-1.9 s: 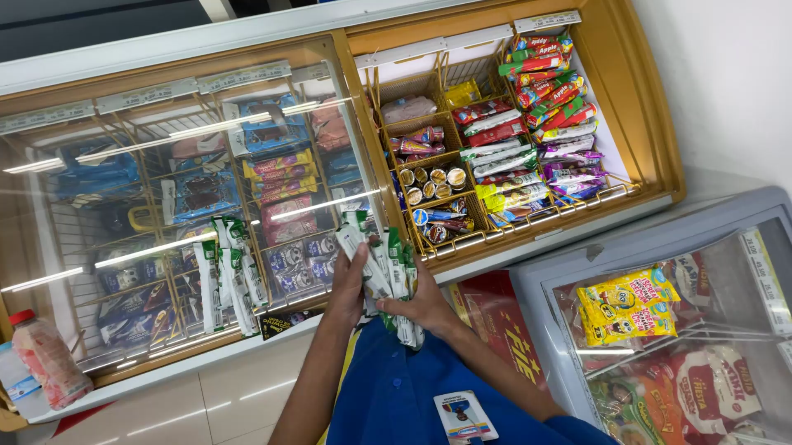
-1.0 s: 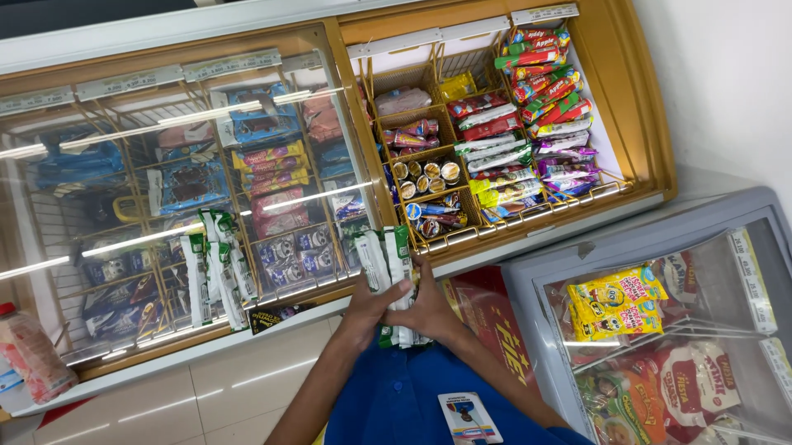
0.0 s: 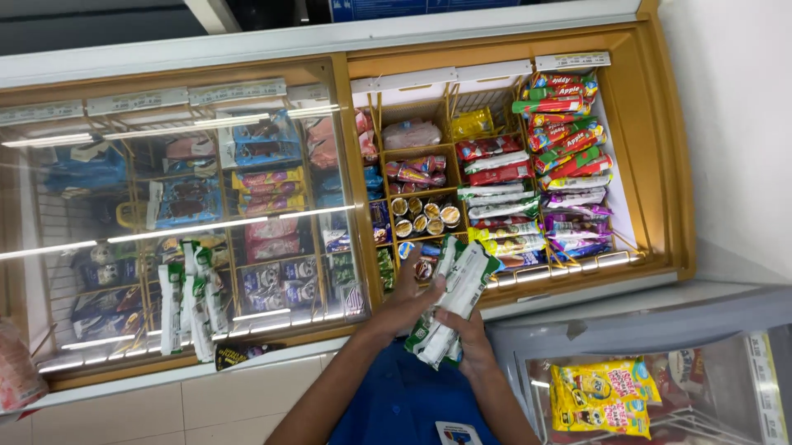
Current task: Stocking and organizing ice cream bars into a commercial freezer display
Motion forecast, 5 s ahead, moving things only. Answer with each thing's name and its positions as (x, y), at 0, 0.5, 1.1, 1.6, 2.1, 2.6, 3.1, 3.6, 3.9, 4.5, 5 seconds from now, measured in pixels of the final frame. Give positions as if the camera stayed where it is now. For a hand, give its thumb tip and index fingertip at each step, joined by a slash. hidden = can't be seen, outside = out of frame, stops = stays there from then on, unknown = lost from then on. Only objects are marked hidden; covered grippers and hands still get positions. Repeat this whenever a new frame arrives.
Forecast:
bunch of green-and-white ice cream bars: (453, 300) (481, 158) (482, 107) (480, 108) (475, 113) (475, 116) (471, 126) (477, 123) (472, 123) (476, 119) (472, 125)
sliding glass freezer lid: (179, 222) (183, 216) (196, 211) (195, 211) (201, 206) (209, 196) (215, 189) (202, 213) (210, 201) (227, 174) (230, 166)
left hand: (441, 279)/(418, 245) (414, 280)/(360, 240) (421, 258)/(359, 228) (412, 275)/(359, 233) (414, 265)/(361, 231) (416, 252)/(359, 227) (416, 246)/(360, 225) (363, 264)/(357, 245) (365, 251)/(358, 239) (414, 240)/(360, 222) (414, 242)/(361, 223)
right hand: (438, 314)/(443, 287) (470, 154)/(470, 156) (472, 95)/(492, 122) (468, 118)/(472, 114) (475, 116)/(488, 110) (486, 126)/(484, 112) (486, 133)/(460, 112) (477, 131)/(454, 131) (474, 126)/(471, 119) (465, 135)/(464, 141) (469, 116)/(468, 103)

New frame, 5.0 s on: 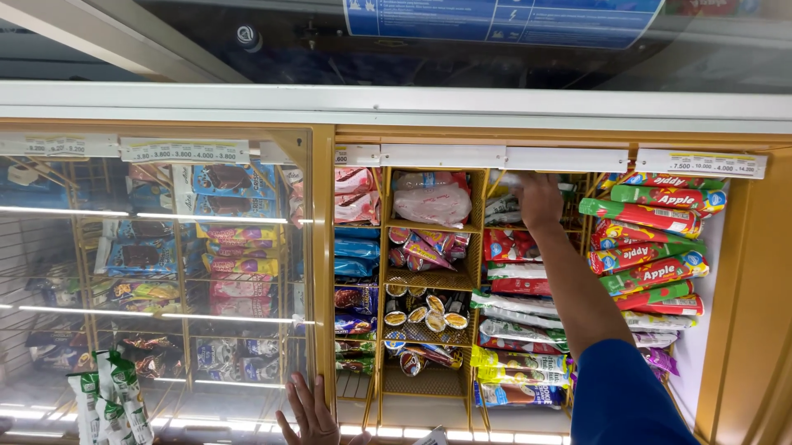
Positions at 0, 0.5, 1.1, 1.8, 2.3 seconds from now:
sliding glass freezer lid: (148, 287) (151, 289) (59, 362) outside outside
left hand: (375, 430)/(316, 376) (375, 432)/(314, 378) (380, 436)/(314, 385) outside/(303, 426) outside
right hand: (514, 188)/(516, 171) (539, 209)/(555, 188) (477, 263)/(486, 253) (417, 413)/(430, 386) outside

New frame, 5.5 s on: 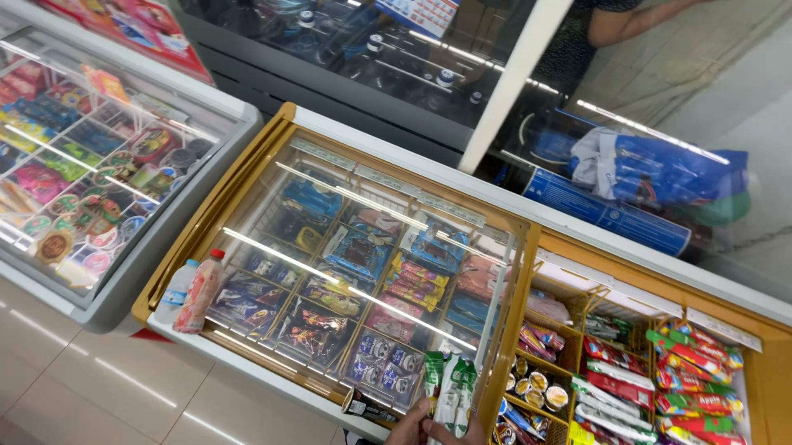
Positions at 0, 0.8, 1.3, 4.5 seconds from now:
bunch of green-and-white ice cream bars: (449, 389) (547, 444) outside (618, 325)
sliding glass freezer lid: (359, 272) (359, 272) (359, 272) (376, 247)
left hand: (424, 395)/(445, 397) outside/(515, 428) outside (460, 410)/(469, 405)
right hand: (425, 419)/(440, 404) (514, 444)/(508, 444) outside (637, 350)/(636, 347)

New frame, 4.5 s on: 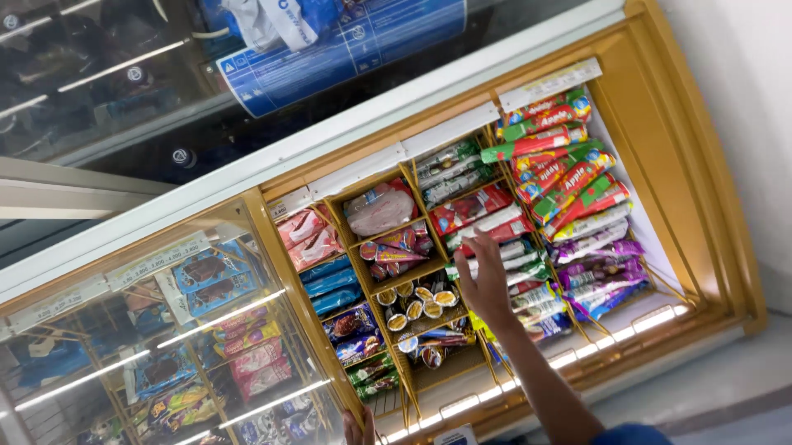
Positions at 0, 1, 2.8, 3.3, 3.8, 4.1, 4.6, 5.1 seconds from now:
yellow cartoon ice cream packet: hidden outside (446, 175) (452, 169) (443, 162) stops
sliding glass freezer lid: (161, 352) (192, 390) hidden hidden (152, 358) (181, 359) (212, 366) (138, 426)
left hand: (365, 419)/(369, 408) outside unknown
right hand: (457, 255)/(460, 238) outside (467, 161)/(470, 170) (473, 169)/(478, 169) (476, 224)/(472, 218) outside outside outside

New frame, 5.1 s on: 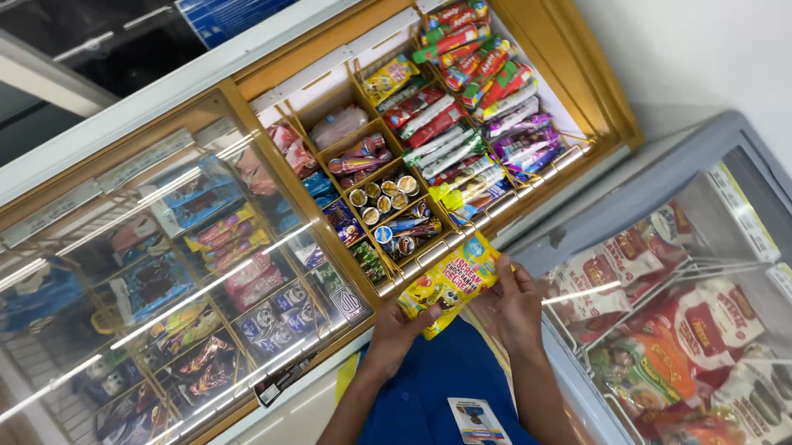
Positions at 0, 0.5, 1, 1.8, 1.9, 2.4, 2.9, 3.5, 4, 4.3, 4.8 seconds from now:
yellow SpongeBob ice cream packet: (452, 283) (439, 226) (427, 106) (399, 79) (403, 84) stops
handful of green, white and brown ice cream bars: (444, 150) (444, 150) (444, 150) (444, 150) (444, 150) (444, 150) (444, 150) (444, 150) (441, 151) (447, 147) (477, 163)
sliding glass freezer lid: (167, 290) (167, 290) (152, 281) (164, 277) (165, 279) (179, 270) (176, 276) (172, 286) (169, 288) (172, 289) (184, 283)
left hand: (440, 309)/(436, 290) (415, 256)/(399, 245) (401, 279)/(345, 243) (404, 274)/(348, 253) (404, 279)/(348, 253) (395, 272)/(346, 240) (393, 274)/(345, 237) (394, 271)/(348, 231) (400, 271)/(349, 228) (400, 272)/(349, 229) (466, 207)/(417, 191)
right hand: (503, 260)/(493, 262) (467, 215)/(476, 208) (451, 95)/(450, 106) (402, 86)/(406, 74) (397, 94)/(404, 87) (418, 147)/(420, 141) (460, 218)/(460, 210) (468, 161)/(443, 137) (464, 163)/(443, 136) (464, 163)/(449, 137) (461, 194)/(470, 166)

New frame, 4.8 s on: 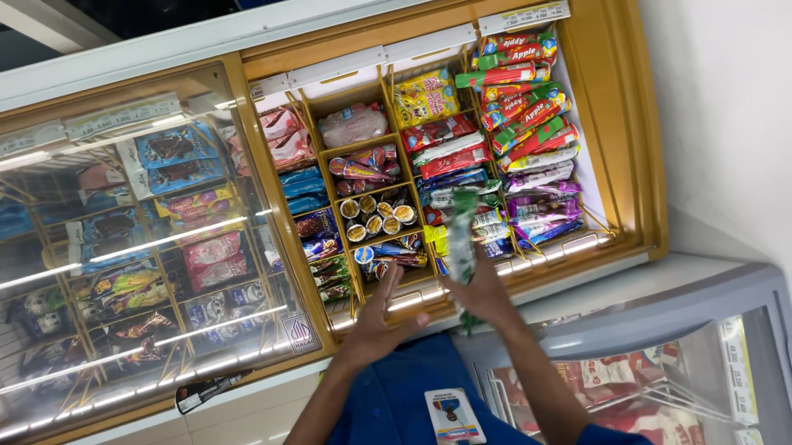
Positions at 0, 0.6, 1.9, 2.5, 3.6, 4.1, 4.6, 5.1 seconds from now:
handful of green, white and brown ice cream bars: (463, 251) (321, 340) (435, 301) (530, 398) (226, 329) (251, 338) stops
black-wrapped ice cream cone: (205, 392) (205, 392) (205, 392) (205, 392) (205, 392) (200, 393) (142, 430) (363, 295)
left hand: (426, 315)/(389, 261) (324, 327)/(319, 304) (443, 296)/(441, 282) (521, 410)/(512, 361) (210, 367)/(200, 340) (205, 392)/(167, 401) outside (363, 357)/(319, 310)
right hand: (433, 282)/(456, 246) (452, 186)/(453, 165) (428, 330)/(443, 294) (519, 388)/(515, 382) (190, 367)/(238, 319) (355, 391)/(361, 371) (355, 399)/(360, 375) (366, 315)/(369, 281)

